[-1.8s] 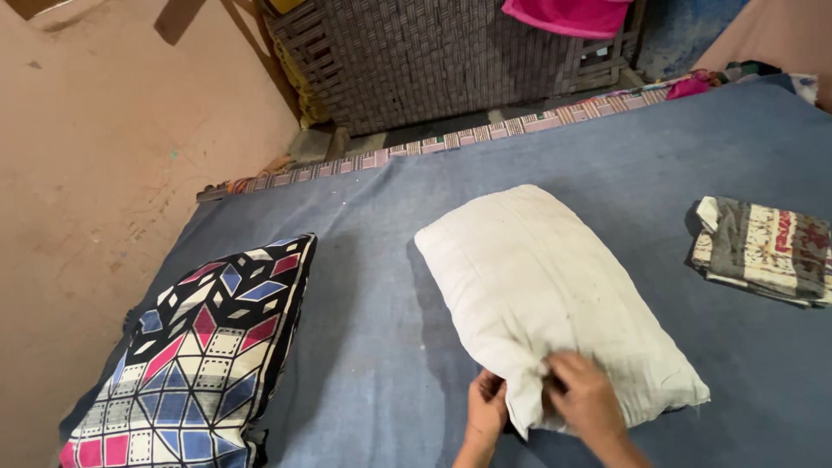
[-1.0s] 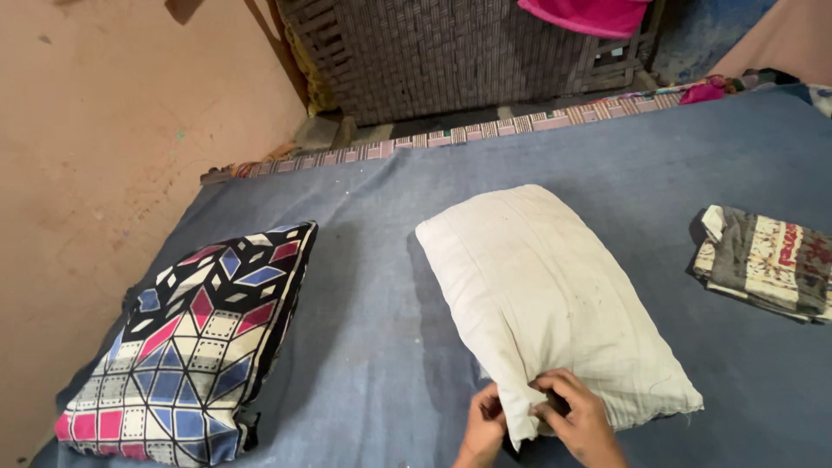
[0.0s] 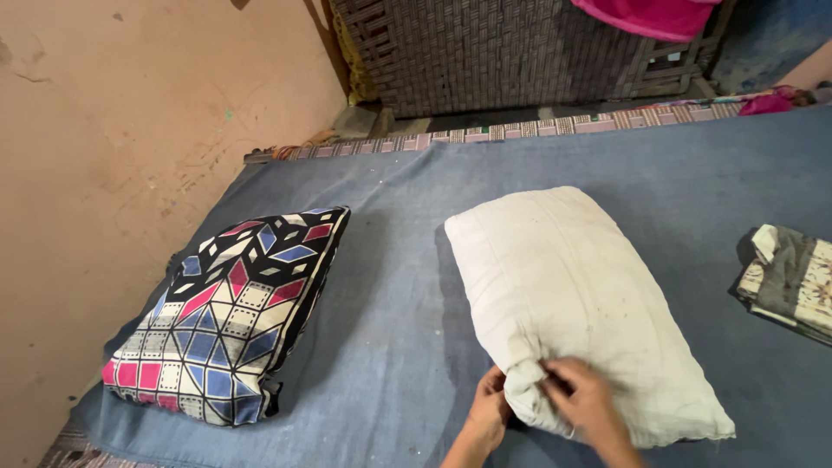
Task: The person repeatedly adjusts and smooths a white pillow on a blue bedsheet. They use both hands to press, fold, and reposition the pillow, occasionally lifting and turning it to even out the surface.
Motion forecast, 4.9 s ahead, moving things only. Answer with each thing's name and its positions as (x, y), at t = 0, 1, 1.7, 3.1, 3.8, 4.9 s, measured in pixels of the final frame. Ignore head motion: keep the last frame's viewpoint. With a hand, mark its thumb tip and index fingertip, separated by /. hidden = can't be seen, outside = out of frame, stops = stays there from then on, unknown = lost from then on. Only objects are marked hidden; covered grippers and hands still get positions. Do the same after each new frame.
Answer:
left hand: (521, 383)/(522, 366) (520, 386)/(515, 364) (506, 377)/(509, 363) (507, 360)/(511, 356) (506, 367)/(511, 353) (521, 390)/(522, 379)
right hand: (543, 379)/(546, 360) (527, 392)/(536, 383) (551, 393)/(553, 375) (538, 361)/(537, 341) (539, 346)/(549, 333) (568, 356)/(569, 341)

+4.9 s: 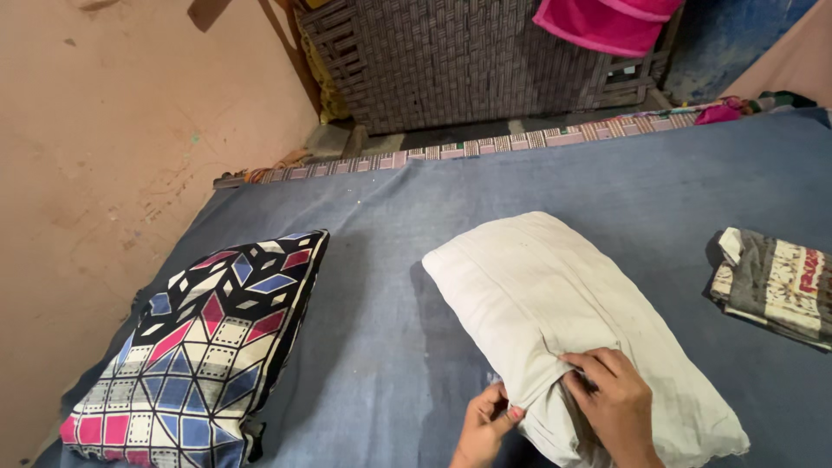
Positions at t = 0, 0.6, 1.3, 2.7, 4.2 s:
white pillow: (572, 338) (568, 338) (573, 344) (574, 339) (559, 324)
left hand: (521, 410)/(522, 398) (512, 396)/(513, 383) (513, 409)/(516, 406) (526, 409)/(520, 408) (500, 392)/(508, 394)
right hand: (569, 374)/(569, 359) (547, 389)/(553, 374) (556, 399)/(559, 382) (571, 396)/(573, 379) (542, 363)/(533, 345)

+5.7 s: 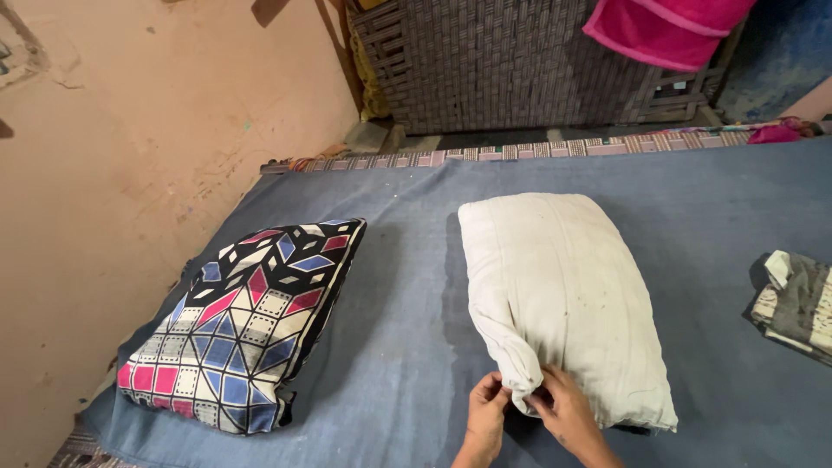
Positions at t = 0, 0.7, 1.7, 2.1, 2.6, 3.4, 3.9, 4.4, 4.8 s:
right hand: (529, 392)/(535, 370) (528, 386)/(523, 359) (563, 359)/(569, 345) (539, 388)/(530, 376) (531, 380)/(526, 375) (538, 376)/(539, 360) (527, 387)/(531, 372) (549, 370)/(556, 357) (554, 372)/(561, 357)

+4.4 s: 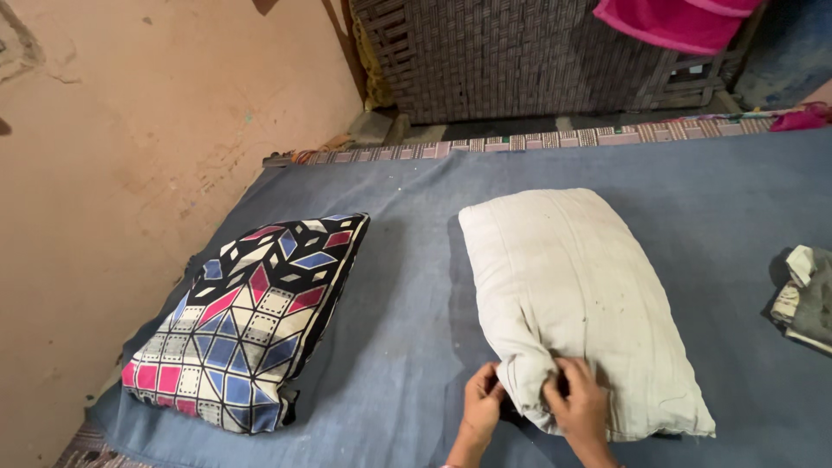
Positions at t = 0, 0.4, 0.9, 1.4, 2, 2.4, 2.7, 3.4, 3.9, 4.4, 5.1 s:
white pillow: (578, 309) (580, 309) (582, 312) (583, 306) (587, 324) (587, 330) (577, 365) (573, 422) (554, 393) (545, 360) (558, 376)
left hand: (509, 379)/(513, 372) (522, 395)/(522, 391) (519, 390)/(523, 383) (522, 388)/(526, 384) (527, 386)/(522, 363) (527, 383)/(524, 368) (534, 415)/(523, 387) (531, 444)/(530, 423) (555, 448)/(544, 438) (535, 406)/(532, 399) (540, 420)/(533, 404)
right hand: (551, 374)/(558, 361) (557, 376)/(564, 360) (542, 392)/(548, 378) (585, 367)/(596, 363) (543, 386)/(538, 348) (568, 390)/(570, 375) (554, 445)/(550, 423) (568, 447)/(562, 415) (576, 445)/(579, 434) (551, 416)/(556, 401) (558, 433)/(559, 417)

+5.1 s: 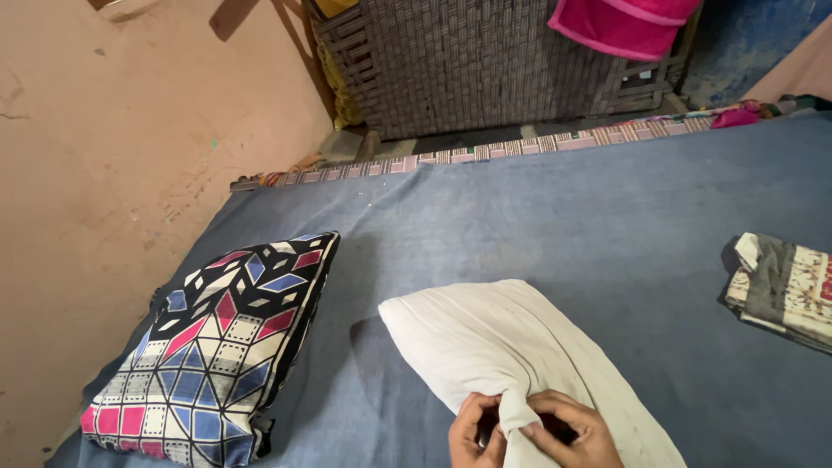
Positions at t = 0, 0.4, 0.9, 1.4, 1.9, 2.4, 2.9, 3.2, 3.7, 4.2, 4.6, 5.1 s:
white pillow: (526, 373) (530, 372) (517, 368) (501, 308) (475, 325) (479, 333) (507, 334) (494, 338) (489, 344) (506, 348) (493, 340) (506, 340)
left hand: (510, 417)/(504, 402) (528, 429)/(515, 424) (499, 410)/(493, 400) (497, 316)/(497, 310) (469, 363)/(463, 348) (483, 388)/(487, 373) (479, 401)/(465, 396) (494, 440)/(496, 413) (473, 415)/(464, 403) (519, 446)/(505, 433) (505, 432)/(505, 400) (529, 422)/(527, 395)
right hand: (530, 429)/(530, 413) (545, 402)/(556, 384) (533, 450)/(526, 403) (540, 358)/(571, 322) (528, 369)/(538, 340) (518, 379)/(533, 355) (580, 384)/(598, 377) (524, 427)/(523, 409) (586, 420)/(582, 401) (570, 411)/(580, 385) (552, 421)/(558, 393) (572, 420)/(565, 394)

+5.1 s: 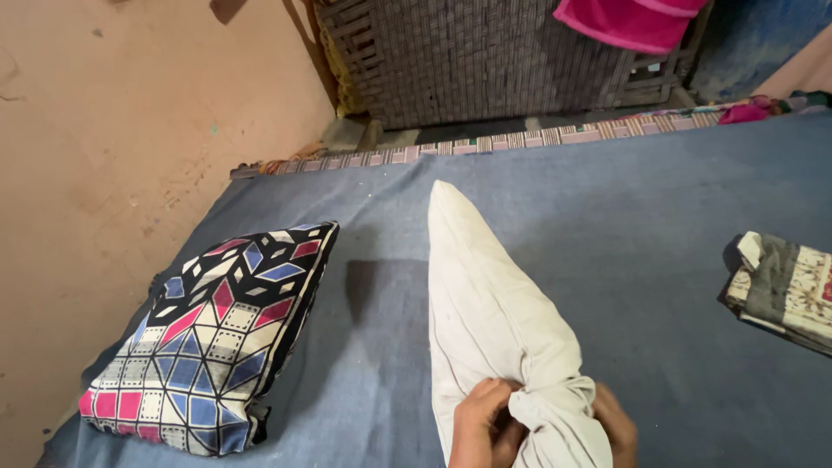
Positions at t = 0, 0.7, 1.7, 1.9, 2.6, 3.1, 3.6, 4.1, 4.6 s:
white pillow: (504, 335) (496, 335) (493, 335) (496, 340) (485, 341) (481, 338) (487, 341) (499, 340) (494, 341)
left hand: (527, 418)/(525, 391) (508, 427)/(513, 404) (515, 429)/(521, 412) (493, 412)/(492, 399) (499, 427)/(507, 413) (513, 421)/(513, 408) (510, 428)/(519, 409) (506, 429)/(503, 395) (504, 426)/(504, 413)
right hand: (569, 416)/(563, 390) (566, 429)/(579, 398) (567, 426)/(568, 400) (600, 420)/(609, 390) (563, 426)/(570, 393) (560, 417)/(565, 392) (570, 422)/(573, 392) stops

